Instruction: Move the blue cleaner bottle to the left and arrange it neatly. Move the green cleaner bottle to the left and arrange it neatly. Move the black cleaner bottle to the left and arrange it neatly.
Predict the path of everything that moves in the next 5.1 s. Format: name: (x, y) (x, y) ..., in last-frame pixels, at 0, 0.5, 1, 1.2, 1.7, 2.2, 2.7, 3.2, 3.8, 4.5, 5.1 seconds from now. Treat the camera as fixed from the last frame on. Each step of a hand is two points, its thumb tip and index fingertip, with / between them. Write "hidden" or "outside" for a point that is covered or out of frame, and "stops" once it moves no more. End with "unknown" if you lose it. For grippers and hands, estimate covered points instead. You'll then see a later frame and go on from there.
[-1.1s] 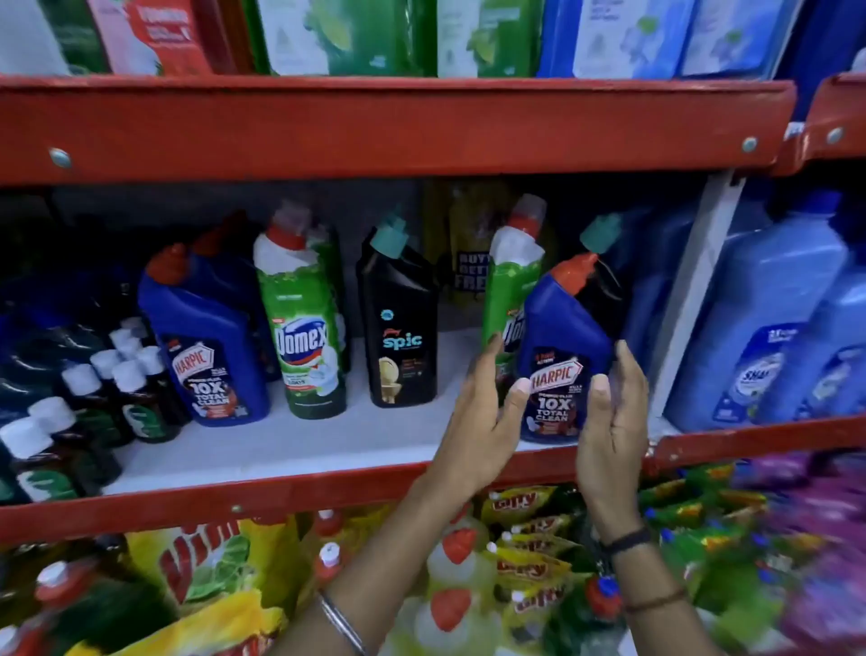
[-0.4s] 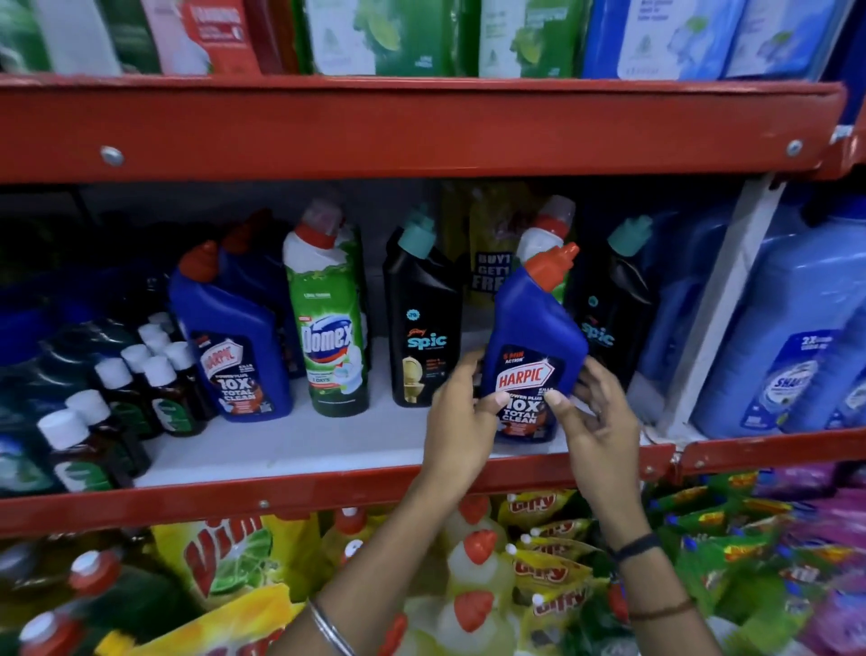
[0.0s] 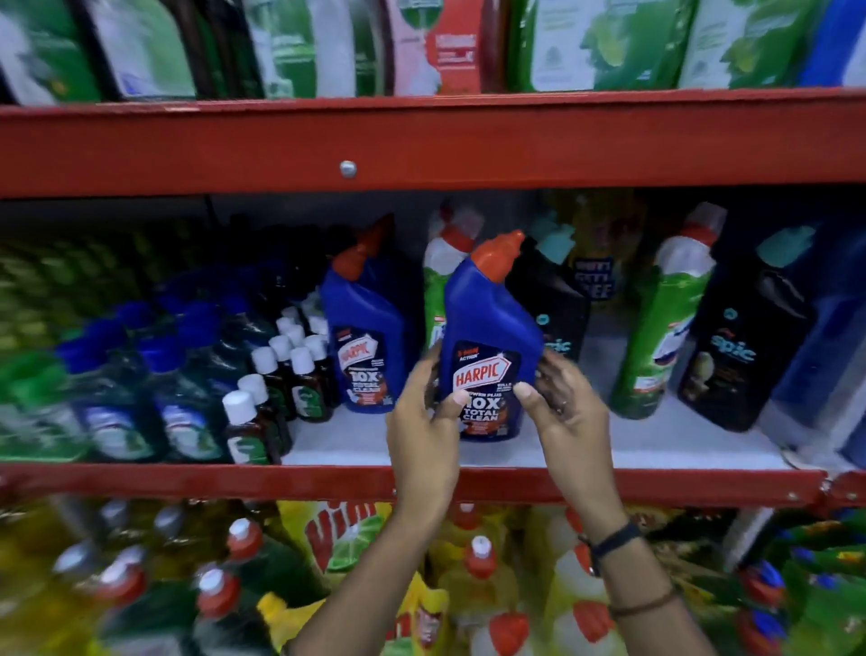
blue Harpic cleaner bottle: (487, 345) (356, 360) stops
green Domex cleaner bottle: (666, 318) (666, 318) (666, 318) (666, 318) (666, 318) (671, 324) (578, 322) (462, 332) (459, 339) stops
black Spic cleaner bottle: (747, 338) (747, 338) (747, 338) (747, 338) (747, 338) (747, 338) (747, 338) (747, 338) (747, 338) (747, 330) (701, 327)
left hand: (460, 392)/(450, 344) (333, 407)/(311, 355) (331, 403)/(301, 352) (402, 394)/(384, 350) (650, 365)/(641, 335) (647, 380)/(628, 333) (551, 385)/(526, 333) (444, 389)/(419, 344) (468, 404)/(445, 358) (688, 366)/(676, 329) (650, 380)/(656, 331)
right hand: (516, 386)/(528, 346) (389, 394)/(396, 356) (385, 396)/(395, 363) (465, 393)/(467, 362) (708, 355)/(702, 337) (672, 371)/(686, 342) (583, 378)/(599, 347) (471, 386)/(482, 354) (539, 388)/(544, 357) (746, 390)/(803, 355) (701, 382)/(723, 337)

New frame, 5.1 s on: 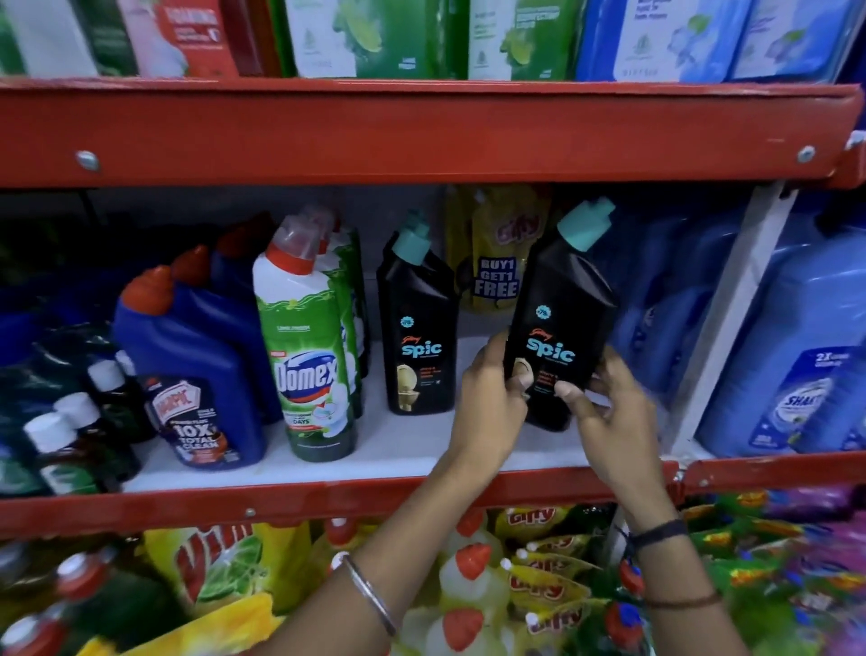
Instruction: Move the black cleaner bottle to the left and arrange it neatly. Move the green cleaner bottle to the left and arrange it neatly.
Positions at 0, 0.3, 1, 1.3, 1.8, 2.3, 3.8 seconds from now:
black Spic cleaner bottle: (562, 325) (462, 339) (423, 352) (421, 354) stops
left hand: (513, 379)/(518, 330) (428, 399)/(413, 348) (388, 402)/(372, 352) (385, 402)/(367, 350) (318, 416)/(322, 372) (241, 400)/(265, 349) (67, 410)/(116, 357)
right hand: (558, 380)/(578, 335) (471, 393)/(487, 344) (463, 380)/(454, 356) (470, 383)/(447, 364) (456, 409)/(450, 375) (324, 402)/(327, 362) (215, 410)/(248, 377)

